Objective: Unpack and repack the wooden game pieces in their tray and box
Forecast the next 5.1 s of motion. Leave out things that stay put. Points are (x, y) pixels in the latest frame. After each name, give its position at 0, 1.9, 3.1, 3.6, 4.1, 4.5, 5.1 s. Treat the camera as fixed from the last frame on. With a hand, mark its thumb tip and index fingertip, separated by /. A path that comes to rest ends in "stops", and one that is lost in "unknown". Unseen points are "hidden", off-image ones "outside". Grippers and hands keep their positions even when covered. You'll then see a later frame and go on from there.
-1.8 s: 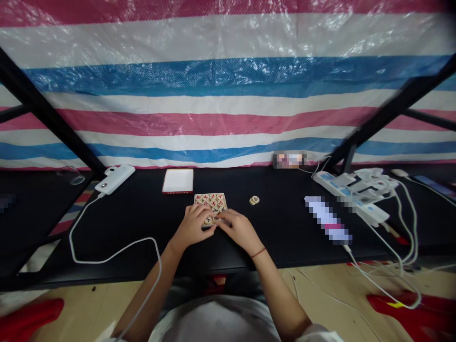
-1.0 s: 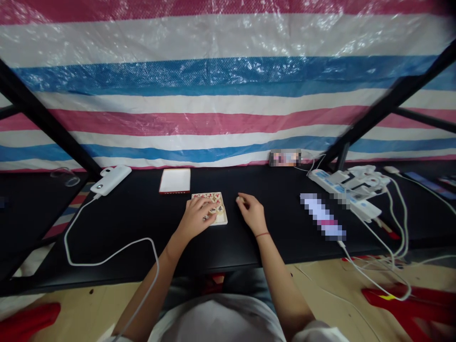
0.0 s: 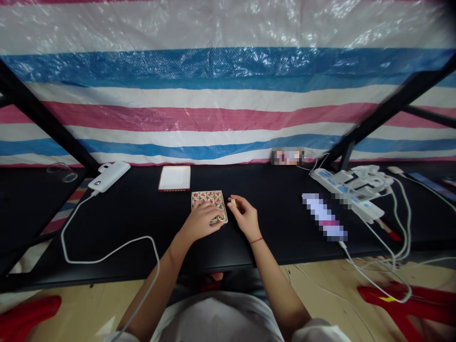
printed box lid with white interior: (175, 178) (194, 179) (210, 199) (208, 190) stops
left hand: (220, 221)/(222, 220) (181, 198)/(187, 187) (193, 207)/(192, 201) (193, 198)/(191, 194) (185, 189)/(184, 194) (186, 190)/(184, 197) (187, 191)/(184, 200)
right hand: (229, 204)/(230, 197) (219, 212)/(222, 194) (223, 206)/(223, 200) (218, 195)/(220, 193) (229, 188)/(231, 194) stops

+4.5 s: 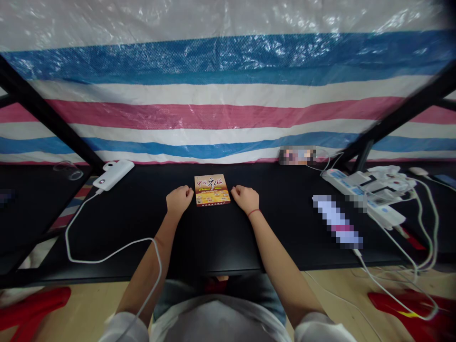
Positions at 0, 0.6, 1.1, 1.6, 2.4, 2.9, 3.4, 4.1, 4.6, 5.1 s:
printed box lid with white interior: (212, 189) (212, 189) (212, 189) (212, 190) (180, 188) (177, 190) (171, 198) (166, 201) stops
tray of wooden game pieces: hidden hidden hidden hidden (212, 191) (210, 192) (206, 196) stops
left hand: (189, 190)/(187, 197) (190, 191)/(187, 200) (189, 191)/(188, 198) (201, 195)/(204, 188) (175, 196)/(163, 184) (188, 198)/(192, 194) (182, 208)/(188, 201) (191, 187)/(189, 187) (194, 185)/(194, 185) (208, 181)/(207, 180)
right hand: (233, 189)/(236, 197) (234, 189)/(237, 198) (234, 189)/(237, 198) (228, 187)/(224, 185) (229, 188)/(226, 187) (227, 191)/(223, 193) (222, 196)/(219, 199) (220, 197)/(217, 201) (220, 193)/(217, 190) (219, 185)/(217, 179)

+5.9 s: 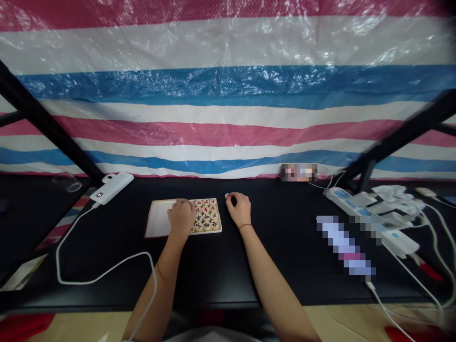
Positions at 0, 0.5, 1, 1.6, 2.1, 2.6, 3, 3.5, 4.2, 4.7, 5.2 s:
left hand: (189, 203)/(188, 205) (189, 203)/(188, 204) (192, 200)/(194, 202) (198, 196)/(199, 194) (193, 197)/(196, 196) (185, 201)/(185, 200) (185, 203)/(187, 203) (186, 201)/(186, 200) (187, 201)/(187, 201) (194, 200)/(191, 203) (200, 200)/(198, 202)
right hand: (229, 196)/(228, 197) (229, 196)/(229, 197) (228, 197)/(226, 197) (230, 196)/(230, 194) (228, 199)/(227, 197) (225, 195)/(226, 193) (227, 195)/(227, 191) (227, 195)/(228, 191) (228, 195)/(228, 190) (221, 199)/(223, 192) (216, 202)/(216, 196)

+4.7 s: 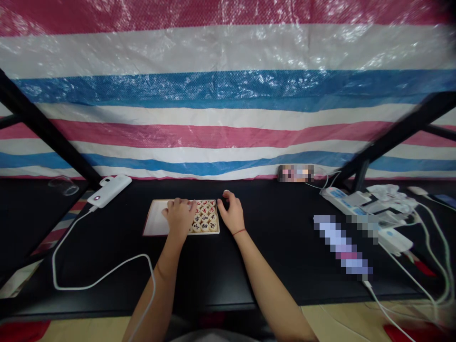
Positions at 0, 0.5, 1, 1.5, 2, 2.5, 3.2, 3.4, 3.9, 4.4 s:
round wooden game piece: hidden hidden (202, 196) (207, 201) (236, 193) (233, 194) stops
left hand: (193, 201)/(190, 205) (199, 201)/(197, 204) (203, 198)/(200, 195) (207, 205)/(207, 196) (213, 208)/(212, 194) (210, 207)/(212, 197) (204, 202)/(202, 207) (206, 201)/(204, 202) (206, 198)/(203, 195) (209, 203)/(207, 195)
right hand: (220, 200)/(222, 193) (215, 203)/(215, 197) (230, 197)/(232, 193) (224, 199)/(226, 195) (235, 195)/(236, 191) (233, 197)/(234, 195) (216, 203)/(215, 202) (221, 203)/(216, 200) (236, 195)/(237, 190) (238, 195)/(239, 195)

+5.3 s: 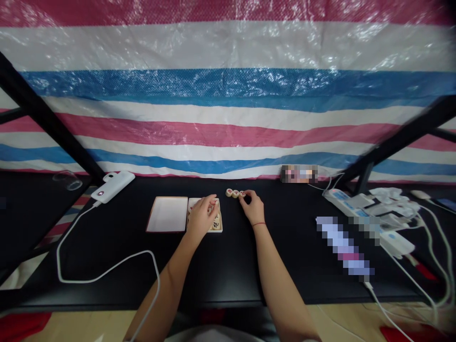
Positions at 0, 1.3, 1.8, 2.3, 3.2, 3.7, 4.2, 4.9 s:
round wooden game piece: hidden (219, 199) (250, 195) (249, 196) hidden hidden hidden hidden
round wooden game piece: hidden hidden (206, 195) (220, 204) (249, 194) stops
left hand: (215, 204)/(217, 196) (220, 200)/(218, 200) (208, 197)/(206, 193) (219, 206)/(222, 201) (218, 206)/(223, 200) (195, 200)/(198, 200) (191, 207)/(192, 211) (203, 204)/(202, 199)
right hand: (241, 196)/(243, 194) (219, 204)/(218, 197) (250, 197)/(250, 194) (219, 206)/(219, 202) (249, 198)/(250, 194) (251, 194)/(248, 192) (216, 203)/(215, 212) (214, 209)/(213, 199)

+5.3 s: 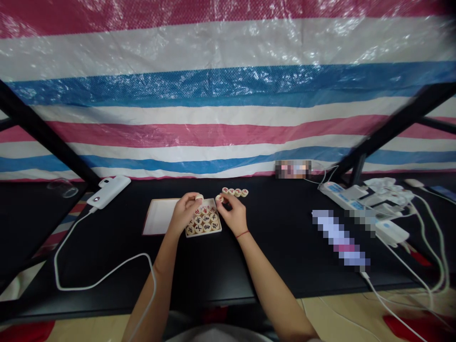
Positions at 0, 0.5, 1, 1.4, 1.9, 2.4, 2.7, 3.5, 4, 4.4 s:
round wooden game piece: (199, 198) (203, 202) (228, 197) (225, 197) (224, 197) (224, 197) (224, 197) (224, 197) (224, 197) hidden
round wooden game piece: hidden hidden hidden hidden hidden hidden hidden (212, 205) (232, 199) hidden
round wooden game piece: hidden hidden hidden hidden hidden hidden hidden hidden (201, 197) (222, 202)
left hand: (201, 199)/(199, 195) (205, 204)/(207, 198) (207, 205)/(210, 195) (204, 205)/(209, 198) (201, 203)/(205, 198) (197, 202)/(200, 198) (196, 207)/(195, 212) (207, 203)/(207, 203) (202, 202)/(201, 193) (215, 211)/(217, 201)
right hand: (219, 202)/(218, 196) (220, 201)/(219, 197) (228, 199)/(227, 191) (225, 201)/(224, 200) (246, 198)/(249, 193) (245, 194)/(247, 192) (217, 203)/(213, 202) (211, 208)/(209, 202) (233, 201)/(233, 200) (222, 204)/(222, 199)

